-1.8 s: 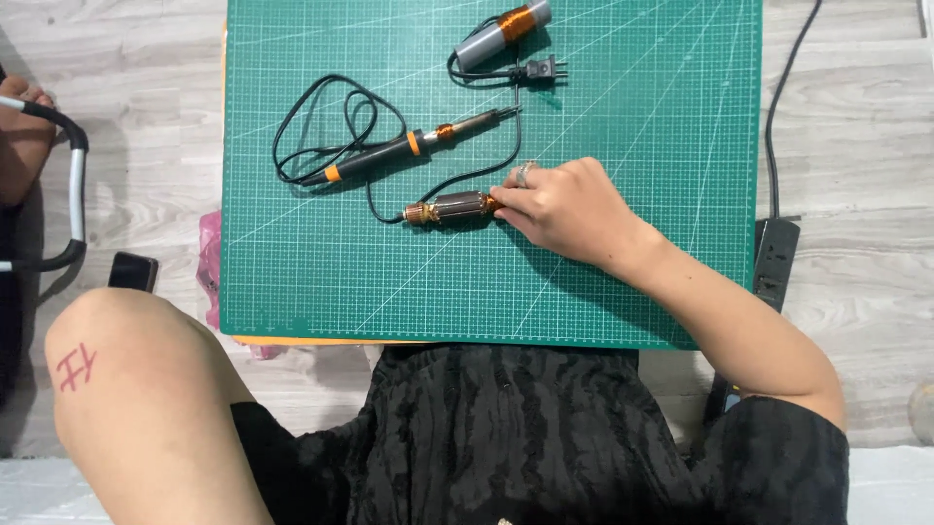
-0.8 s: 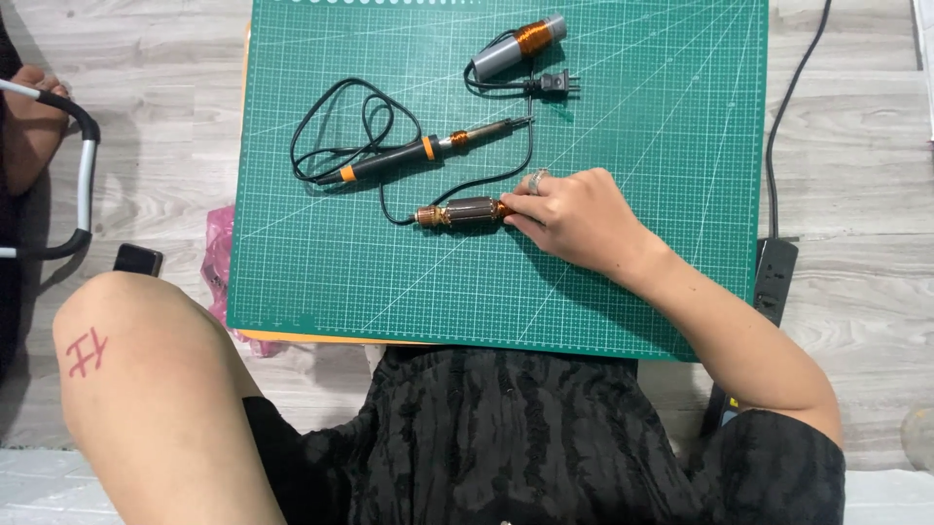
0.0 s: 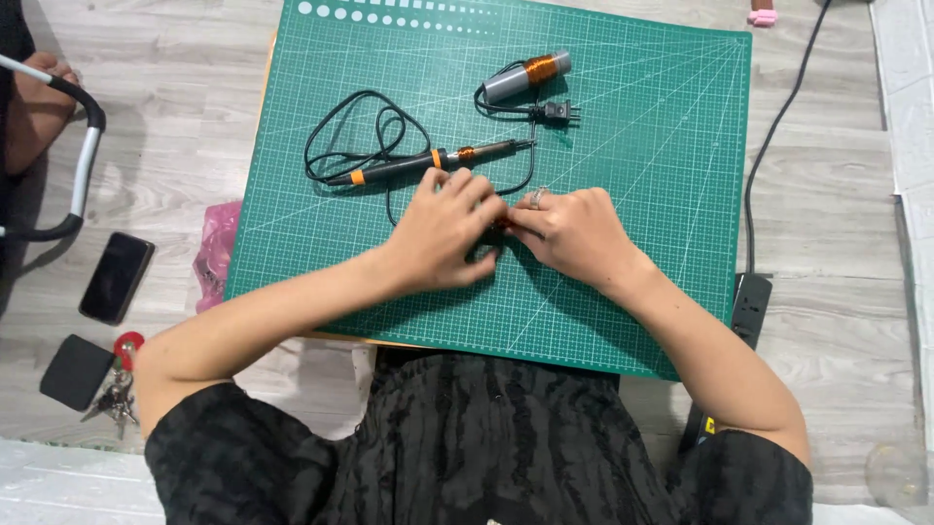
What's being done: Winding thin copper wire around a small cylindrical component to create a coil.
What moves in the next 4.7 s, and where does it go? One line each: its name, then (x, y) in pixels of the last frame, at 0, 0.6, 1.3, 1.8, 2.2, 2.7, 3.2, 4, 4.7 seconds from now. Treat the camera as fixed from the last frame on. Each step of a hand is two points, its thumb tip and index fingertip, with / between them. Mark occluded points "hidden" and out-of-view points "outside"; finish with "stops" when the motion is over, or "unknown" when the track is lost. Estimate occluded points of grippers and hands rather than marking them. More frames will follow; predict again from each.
motor armature with copper winding: (493, 223) (491, 211) (485, 212) (495, 218) (474, 192) (458, 177) (456, 177) (492, 235) (465, 187)
small bundle of thin copper wire: hidden hidden hidden hidden (543, 201) hidden hidden hidden (563, 211)
left hand: (490, 249)/(498, 213) (501, 219)/(507, 190) (497, 218)/(523, 195) (507, 223)/(521, 187) (495, 194)/(505, 164) (475, 174)/(484, 145) (474, 171)/(481, 141) (510, 246)/(527, 193) (486, 183)/(496, 153)
right hand: (511, 220)/(512, 216) (521, 200)/(520, 201) (531, 200)/(524, 195) (522, 189)/(526, 199) (527, 194)/(519, 197) (550, 207)/(514, 194) (532, 181)/(516, 183) (533, 178)/(527, 177) (531, 194)/(533, 201)

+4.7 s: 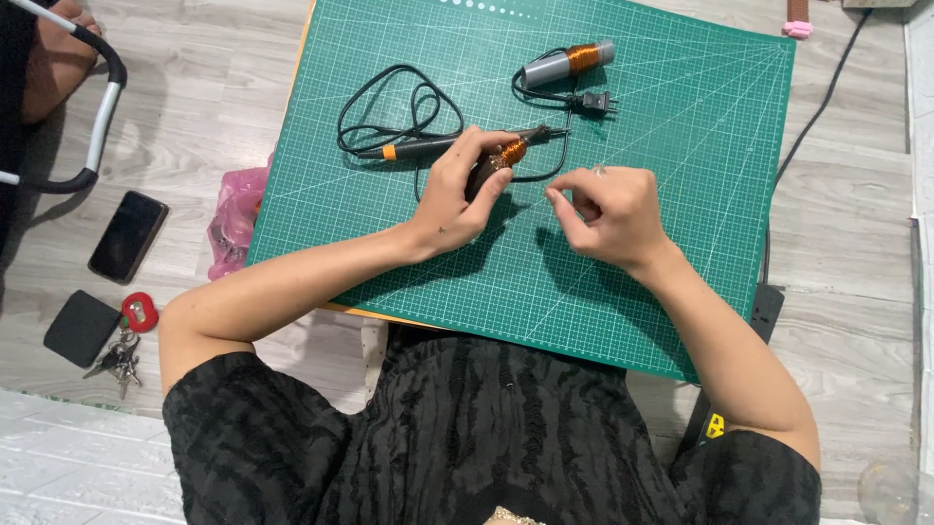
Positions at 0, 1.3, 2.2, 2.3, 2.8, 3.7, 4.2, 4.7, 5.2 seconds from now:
motor armature with copper winding: (486, 172) (498, 184) (501, 194) (498, 190) (511, 217) (512, 222) (513, 200) (508, 202) (505, 198)
left hand: (508, 170)/(522, 139) (519, 190)/(537, 161) (522, 197)/(538, 166) (520, 194)/(537, 164) (525, 231)/(547, 219) (526, 230)/(547, 212) (523, 204)/(538, 172) (524, 214)/(543, 185) (525, 198)/(538, 169)

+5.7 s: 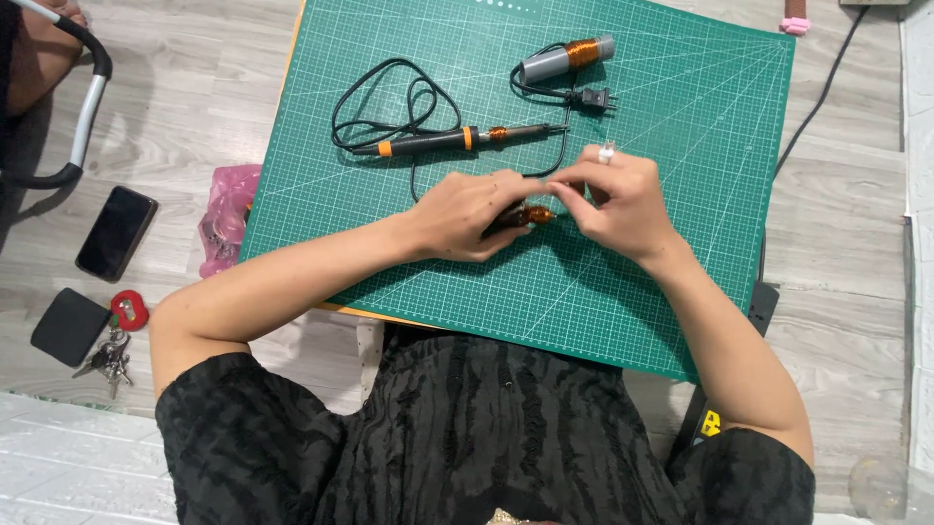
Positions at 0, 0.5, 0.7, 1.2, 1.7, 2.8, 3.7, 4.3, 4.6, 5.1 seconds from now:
motor armature with copper winding: (508, 219) (496, 203) (507, 225) (497, 187) (509, 214) (498, 183) (500, 181) (511, 198) (501, 188) (513, 228)
left hand: (526, 224)/(546, 188) (522, 209)/(542, 181) (526, 233)/(548, 199) (520, 194)/(536, 161) (528, 221)/(548, 189) (523, 191)/(533, 161) (524, 190)/(536, 161) (528, 205)/(545, 170) (527, 200)/(540, 169) (532, 234)/(547, 210)

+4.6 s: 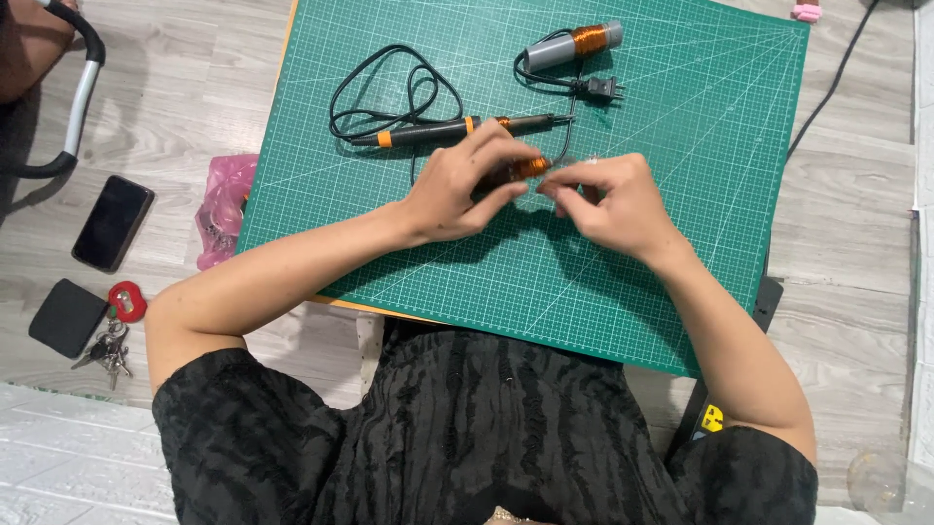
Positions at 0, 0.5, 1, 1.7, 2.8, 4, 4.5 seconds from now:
motor armature with copper winding: (499, 176) (512, 218) (503, 184) (472, 144) (496, 187) (512, 210) (495, 166)
left hand: (526, 189)/(540, 157) (532, 224)/(547, 200) (523, 190)/(539, 165) (504, 148)/(505, 113) (528, 199)/(542, 176) (529, 219)/(549, 173) (522, 174)/(530, 141)
right hand: (553, 187)/(545, 193) (555, 180)/(553, 184) (568, 166)/(556, 163) (556, 182)/(533, 173) (549, 171)/(549, 179) (552, 179)/(557, 186) (555, 168)/(558, 179)

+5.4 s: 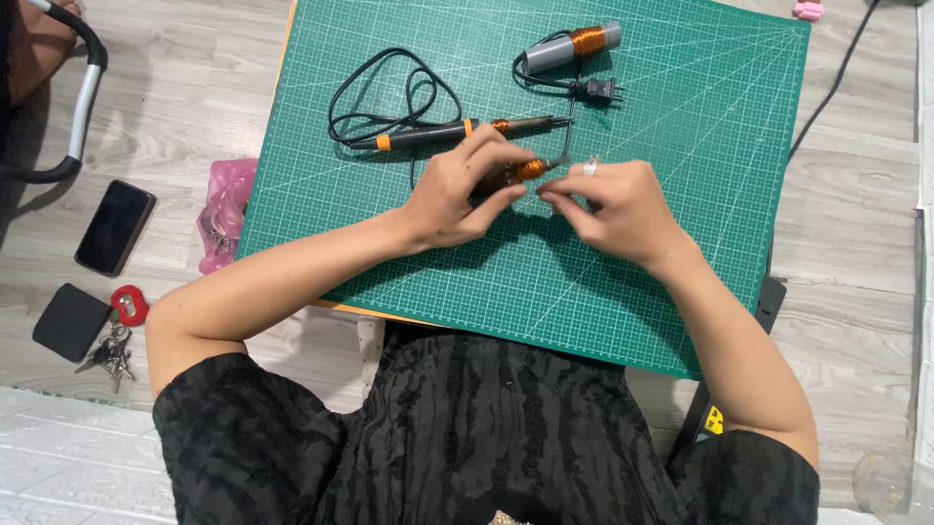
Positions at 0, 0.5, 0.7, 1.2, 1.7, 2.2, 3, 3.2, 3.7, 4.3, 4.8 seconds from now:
motor armature with copper winding: (496, 178) (509, 191) (507, 182) (517, 220) (502, 184) (512, 208) (508, 209) (518, 209) (495, 169) (519, 204) (492, 175)
small bundle of thin copper wire: hidden hidden hidden hidden (584, 212) hidden hidden hidden (574, 198) (574, 205) (581, 192)
left hand: (525, 191)/(536, 161) (530, 199)/(543, 166) (528, 191)/(540, 155) (537, 238)/(557, 214) (523, 192)/(538, 161) (533, 219)/(549, 205) (528, 218)/(550, 199) (531, 214)/(551, 189) (522, 179)/(530, 145) (533, 206)/(547, 187) (520, 185)/(533, 151)
right hand: (548, 187)/(549, 197) (554, 188)/(560, 197) (559, 189)/(550, 195) (563, 174)/(564, 180) (547, 189)/(545, 196) (561, 171)/(558, 178) (550, 188)/(546, 189) (558, 186)/(553, 186) (549, 192)/(544, 197) (552, 196)/(555, 198) (548, 194)/(534, 206)

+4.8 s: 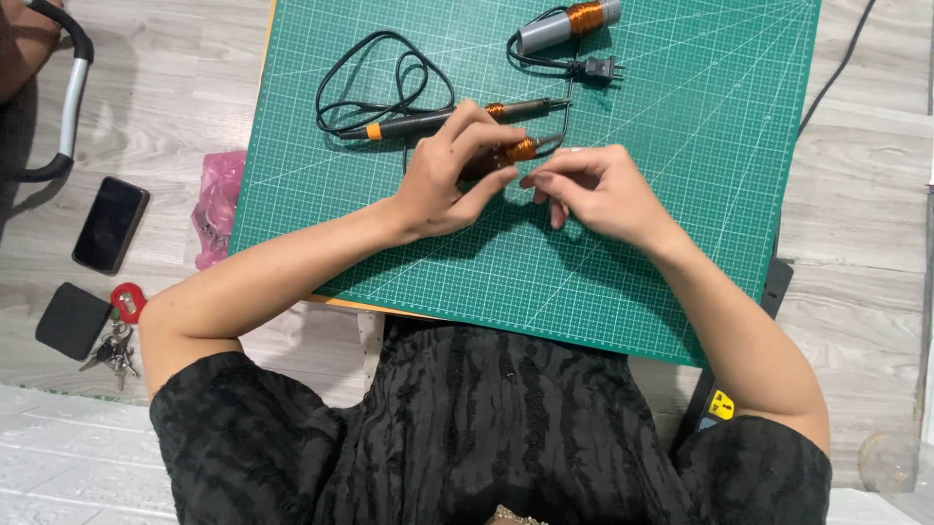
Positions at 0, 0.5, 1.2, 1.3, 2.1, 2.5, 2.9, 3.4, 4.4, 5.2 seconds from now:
motor armature with copper winding: (486, 160) (519, 214) (493, 163) (495, 163) (500, 161) (501, 163) (501, 169) (506, 179) (479, 141) (459, 115)
small bundle of thin copper wire: (579, 176) (587, 163) (574, 174) (576, 172) (607, 162) (606, 166) (605, 170) (604, 175) hidden hidden
left hand: (515, 170)/(528, 134) (533, 215)/(552, 195) (516, 165)/(533, 133) (517, 167)/(537, 139) (521, 173)/(543, 149) (519, 168)/(539, 142) (522, 178)/(544, 158) (523, 187)/(545, 165) (486, 143)/(514, 120) (475, 109)/(495, 84)
right hand: (546, 179)/(531, 191) (556, 163)/(551, 164) (545, 174)/(540, 166) (545, 171)/(549, 160) (570, 138)/(570, 127) (566, 156)/(562, 136) (560, 153)/(567, 133) (572, 146)/(561, 140) (599, 137)/(600, 102) (580, 142)/(577, 139)

